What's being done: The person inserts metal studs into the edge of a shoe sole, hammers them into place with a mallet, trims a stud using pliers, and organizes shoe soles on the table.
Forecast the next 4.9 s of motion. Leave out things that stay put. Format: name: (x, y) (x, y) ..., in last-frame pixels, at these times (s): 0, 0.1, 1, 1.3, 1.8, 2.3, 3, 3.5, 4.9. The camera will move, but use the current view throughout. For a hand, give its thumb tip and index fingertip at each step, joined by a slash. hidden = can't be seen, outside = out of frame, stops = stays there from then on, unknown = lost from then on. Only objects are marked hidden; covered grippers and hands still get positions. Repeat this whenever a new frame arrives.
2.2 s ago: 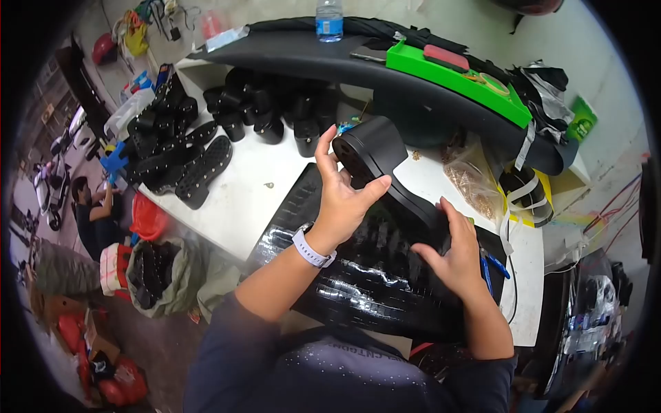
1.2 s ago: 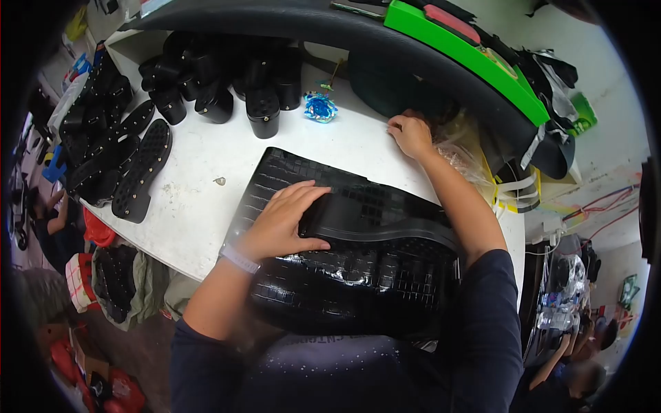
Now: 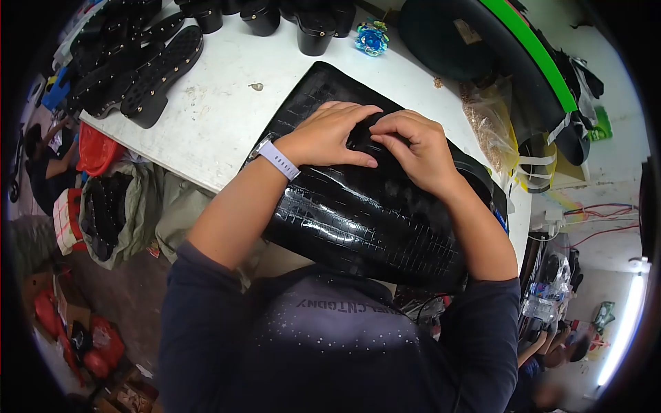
black block-heel shoe sole: (454, 165) (453, 163) (452, 163) (455, 163) (454, 162) (457, 168) (418, 158) (420, 160) (476, 197)
small gold metal stud: (371, 134) (366, 134) hidden hidden hidden hidden (392, 131) stops
right hand: (379, 139)/(378, 131) (375, 140)/(373, 132) (376, 145)/(372, 136) (373, 156)/(370, 141) (372, 155)/(370, 141) (372, 159)/(369, 145) (440, 88)/(442, 85) (457, 91)/(459, 90) (477, 165)/(481, 156)

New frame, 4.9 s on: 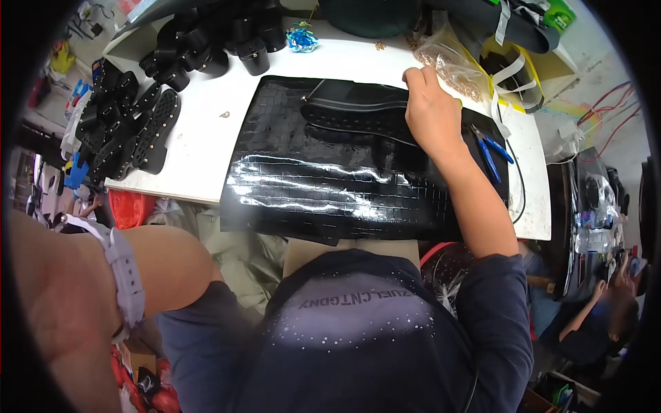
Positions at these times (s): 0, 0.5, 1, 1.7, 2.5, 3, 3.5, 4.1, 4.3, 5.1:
black block-heel shoe sole: (364, 112) (364, 112) (333, 112) (332, 119) (334, 117) (333, 119) (333, 120) (364, 113) (364, 111) (350, 115)
small gold metal stud: hidden (410, 86) (328, 95) (322, 100) (329, 99) (327, 101) (326, 101) (313, 102) (313, 102) hidden
right hand: (414, 92)/(411, 81) (415, 87)/(415, 80) (333, 96)/(331, 89) (331, 106)/(328, 101) (336, 103)/(333, 96) (337, 104)/(333, 99) (338, 105)/(330, 100) (390, 52)/(391, 52) (384, 48)/(386, 48) (342, 96)/(339, 91)

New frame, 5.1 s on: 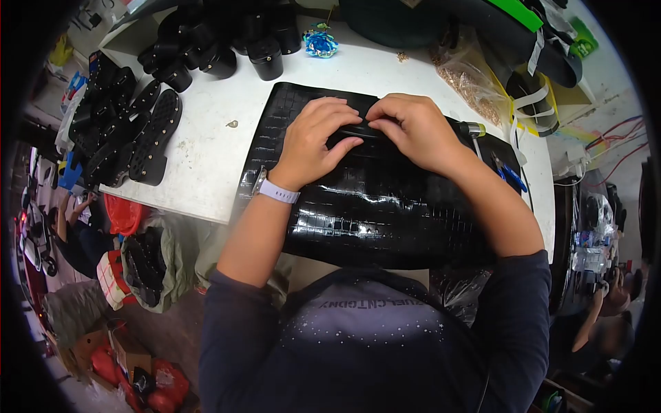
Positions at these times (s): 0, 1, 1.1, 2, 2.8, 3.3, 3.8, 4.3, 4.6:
black block-heel shoe sole: (380, 142) (369, 150) (369, 149) (398, 147) stops
left hand: (359, 141)/(357, 120) (356, 140)/(357, 123) (356, 140)/(357, 122) (361, 139)/(365, 129) (366, 141)/(374, 128) (367, 141)/(380, 128) (362, 139)/(389, 125) stops
right hand: (376, 124)/(373, 116) (367, 139)/(369, 133) (366, 138)/(367, 132) (405, 63)/(406, 60) (398, 124)/(397, 122) (392, 132)/(391, 130) (393, 132)/(393, 129) stops

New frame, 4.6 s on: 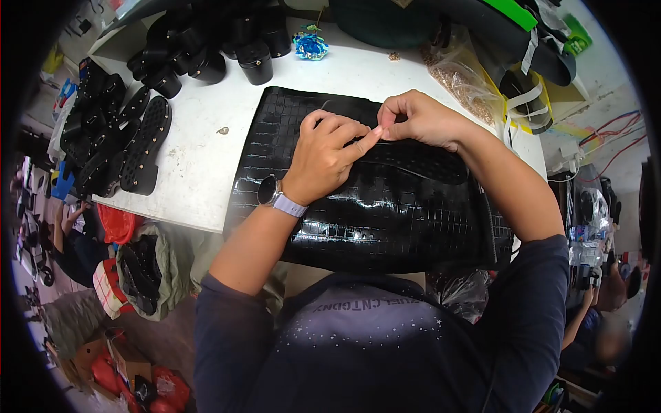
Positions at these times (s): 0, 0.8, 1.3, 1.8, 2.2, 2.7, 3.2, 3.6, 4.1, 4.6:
black block-heel shoe sole: (388, 152) (391, 149) (397, 151) (399, 144) (399, 148) (394, 144) (384, 141) stops
left hand: (354, 145)/(381, 134) (355, 146)/(382, 130) (352, 145)/(382, 135) (348, 147)/(373, 137) (355, 151)/(377, 142) (356, 153)/(372, 137) (345, 157)/(350, 116) (57, 211)/(32, 200) unknown
right hand: (382, 139)/(390, 135) (387, 130)/(386, 127) (399, 60)/(403, 59) (414, 57)/(413, 58) (424, 81)/(422, 77) (437, 124)/(435, 118) (432, 118)/(431, 114) (450, 113)/(448, 109) (453, 123)/(451, 114) (466, 150)/(461, 139)

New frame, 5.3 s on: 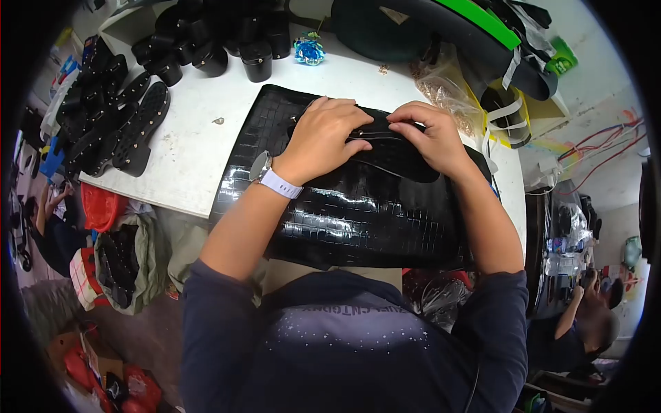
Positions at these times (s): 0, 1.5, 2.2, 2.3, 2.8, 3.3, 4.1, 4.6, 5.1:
black block-heel shoe sole: (380, 142) (373, 148) (373, 154) (373, 152) (380, 156) (374, 153) (382, 154) stops
small gold metal stud: (389, 124) (374, 123) (374, 133) (373, 131) (368, 128) stops
small gold metal stud: hidden hidden hidden hidden hidden (393, 71) (397, 131) (400, 132) (394, 139)
left hand: (366, 145)/(369, 120) (363, 142)/(373, 121) (360, 140)/(379, 127) (360, 140)/(379, 127) (354, 142)/(372, 130) (357, 147)/(373, 124) (365, 143)/(392, 132) (368, 141)/(401, 125) (365, 140)/(397, 127)
right hand: (394, 126)/(391, 118) (386, 143)/(383, 129) (386, 145)/(382, 134) (385, 144)/(382, 132) (386, 73)/(387, 72) (394, 68)/(393, 70) (404, 139)/(404, 130) (399, 151)/(403, 135) (397, 147)/(398, 135)

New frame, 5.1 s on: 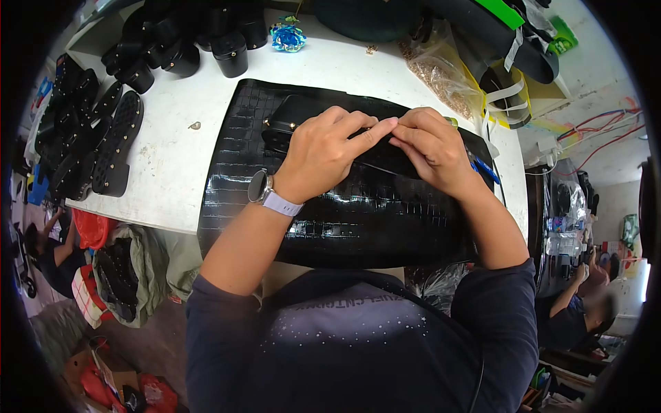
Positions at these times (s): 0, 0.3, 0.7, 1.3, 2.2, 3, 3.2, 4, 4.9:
black block-heel shoe sole: (376, 151) (375, 150) (367, 151) (364, 147) (365, 145) (363, 146) (363, 146) (363, 145) (373, 145)
small gold metal stud: hidden hidden hidden (389, 50) (412, 140) stops
small gold metal stud: hidden hidden hidden hidden hidden hidden hidden (391, 60) (427, 116)
left hand: (357, 137)/(393, 121) (355, 138)/(390, 120) (344, 140)/(381, 124) (348, 139)/(373, 122) (353, 142)/(357, 120) unknown
right hand: (395, 143)/(395, 130) (396, 145)/(394, 132) (390, 56)/(389, 57) (389, 47)/(390, 50) (419, 146)/(419, 140) (402, 159)/(409, 123) (404, 156)/(409, 127) (390, 63)/(390, 63) (442, 118)/(437, 118)

